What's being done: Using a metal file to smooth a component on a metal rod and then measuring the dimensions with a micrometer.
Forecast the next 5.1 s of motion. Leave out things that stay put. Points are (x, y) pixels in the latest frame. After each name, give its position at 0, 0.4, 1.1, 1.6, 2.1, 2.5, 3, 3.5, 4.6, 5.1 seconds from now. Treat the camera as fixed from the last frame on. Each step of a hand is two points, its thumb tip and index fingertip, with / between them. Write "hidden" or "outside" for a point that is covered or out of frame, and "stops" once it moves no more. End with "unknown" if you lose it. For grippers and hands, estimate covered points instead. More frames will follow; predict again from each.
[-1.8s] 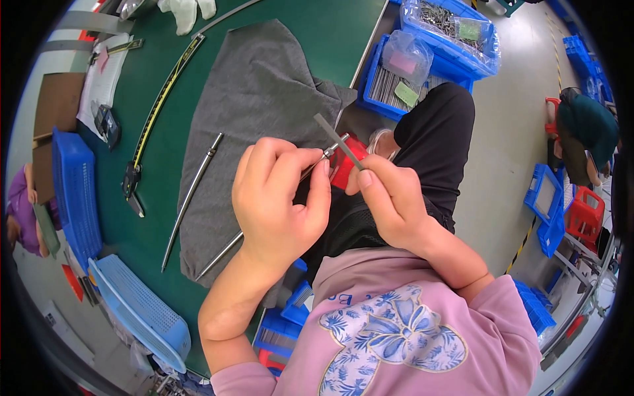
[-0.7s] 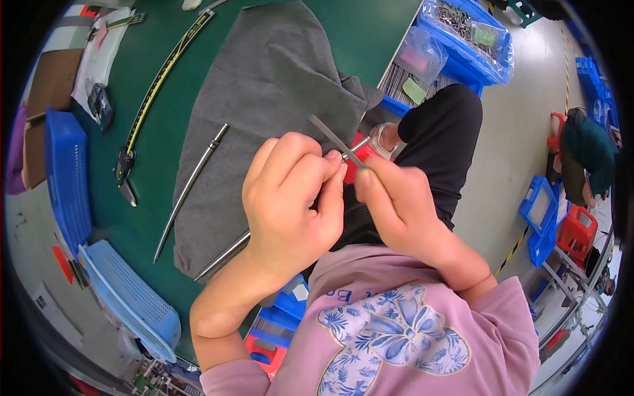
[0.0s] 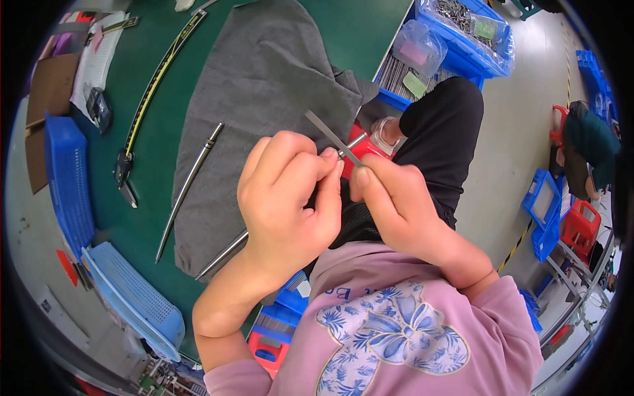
narrow flat metal file: (356, 161) (372, 179) (361, 167) (361, 175) (355, 170) (348, 159) (354, 164) (358, 167) (354, 166) (349, 158)
right hand: (360, 180)/(360, 190) (369, 188)/(367, 201) (366, 182)/(365, 193) (352, 183)/(355, 186) (345, 181)/(350, 183) (343, 174)/(348, 175) (345, 171)/(348, 172) (344, 174)/(347, 173) (344, 177)/(345, 172) (337, 169)/(338, 166)

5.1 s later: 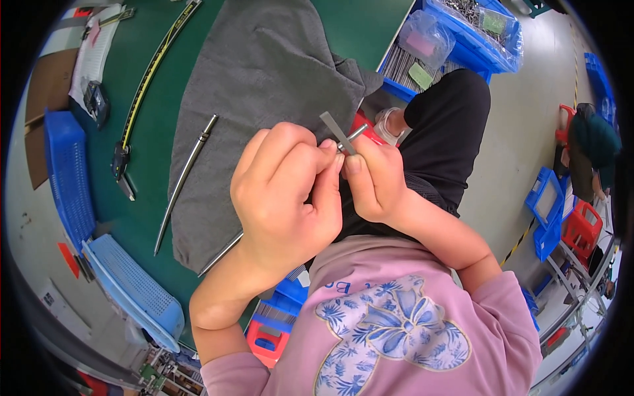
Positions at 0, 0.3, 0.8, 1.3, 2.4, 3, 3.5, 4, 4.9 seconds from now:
steel rod with collar: (341, 148) (341, 147) (339, 146) (342, 146) (335, 144) (334, 144) (339, 146) (343, 133) (339, 140)
narrow flat metal file: (351, 150) (351, 152) (355, 154) (364, 161) (420, 171) (400, 107) (401, 98) (308, 37) (309, 31)
wide flat metal file: outside outside outside outside outside outside outside outside (453, 106)
right hand: (338, 162)/(339, 158) (338, 162)/(340, 157) (349, 170)/(350, 160) (360, 180)/(364, 176) (415, 183)/(430, 141) (398, 131)/(392, 90) (408, 117)/(399, 82) (319, 10)/(317, 3) (444, 129)/(434, 133)

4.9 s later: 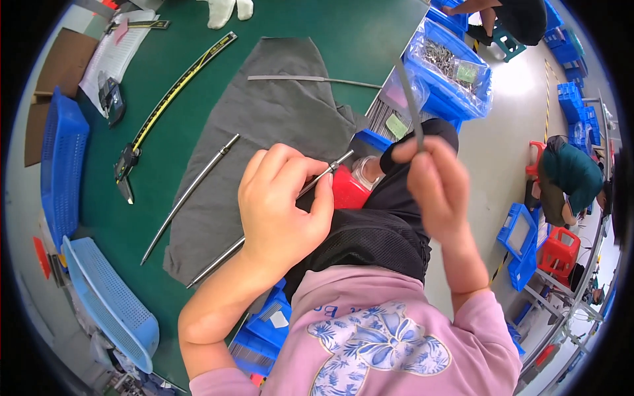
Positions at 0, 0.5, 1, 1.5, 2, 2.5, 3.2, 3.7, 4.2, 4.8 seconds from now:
wide flat metal file: (418, 134) (356, 183) (347, 176) (348, 179) (360, 191) (356, 188) (350, 186) (357, 198) (348, 186) (349, 188)
left hand: (319, 176)/(317, 171) (321, 177)/(319, 177) (323, 179)/(320, 182) stops
right hand: (413, 159)/(406, 163) (360, 198)/(361, 208) (353, 195)/(357, 202) (348, 198)/(357, 204) (357, 203)/(367, 208) (353, 200)/(364, 206) (350, 200)/(360, 204) (354, 211)/(361, 210) (348, 204)/(356, 199) (345, 201)/(347, 190)

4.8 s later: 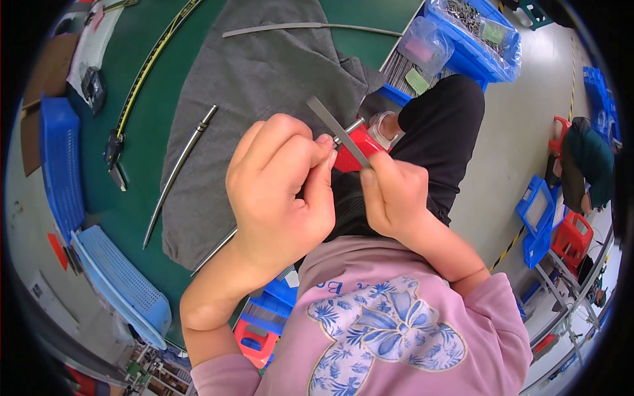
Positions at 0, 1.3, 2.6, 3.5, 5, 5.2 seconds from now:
wide flat metal file: (361, 158) (387, 182) (364, 163) (379, 92) (367, 171) (359, 159)
right hand: (356, 172)/(359, 159) (388, 197)/(393, 202) (367, 185)/(371, 194) (356, 121)/(372, 135) (368, 193)/(375, 201) (364, 180)/(373, 187)

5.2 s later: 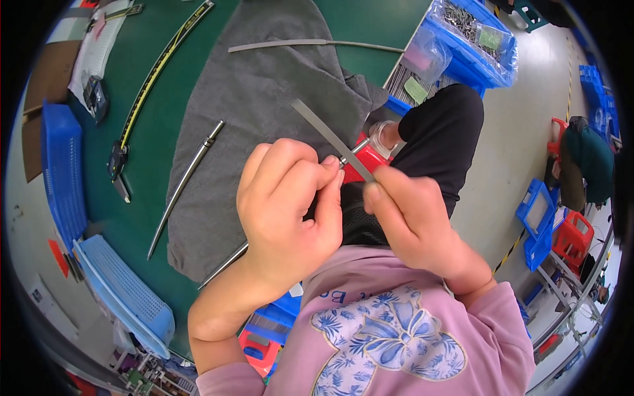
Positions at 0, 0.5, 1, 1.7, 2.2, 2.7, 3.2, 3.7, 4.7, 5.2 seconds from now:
wide flat metal file: (363, 172) (366, 169) (387, 196) (365, 173) (365, 172) (367, 173) (373, 179) (362, 161) (371, 178) (364, 172)
right hand: (368, 193)/(376, 199) (372, 195)/(381, 203) (385, 213)/(395, 220) (369, 198)/(381, 206) (363, 194)/(373, 197) (359, 188)/(367, 187) (363, 194)/(376, 195) (360, 187)/(374, 189) (366, 198)/(382, 198) (365, 199)/(382, 204)

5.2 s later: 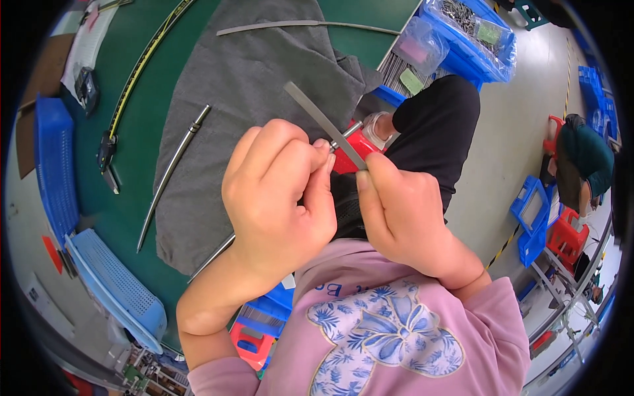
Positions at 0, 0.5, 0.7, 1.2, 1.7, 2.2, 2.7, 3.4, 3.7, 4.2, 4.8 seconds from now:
wide flat metal file: (357, 159) (376, 183) (357, 160) (364, 163) (376, 184) (350, 154) (370, 180) (353, 159) (351, 155) (352, 157) (408, 183)
right hand: (358, 188)/(376, 192) (369, 197)/(383, 199) (358, 186)/(374, 186) (361, 183)/(377, 187) (366, 193)/(378, 195) (353, 181)/(366, 179) (364, 196)/(376, 196) (355, 182)/(370, 185) (357, 184)/(370, 186) (346, 177)/(359, 173) (392, 201)/(400, 210)

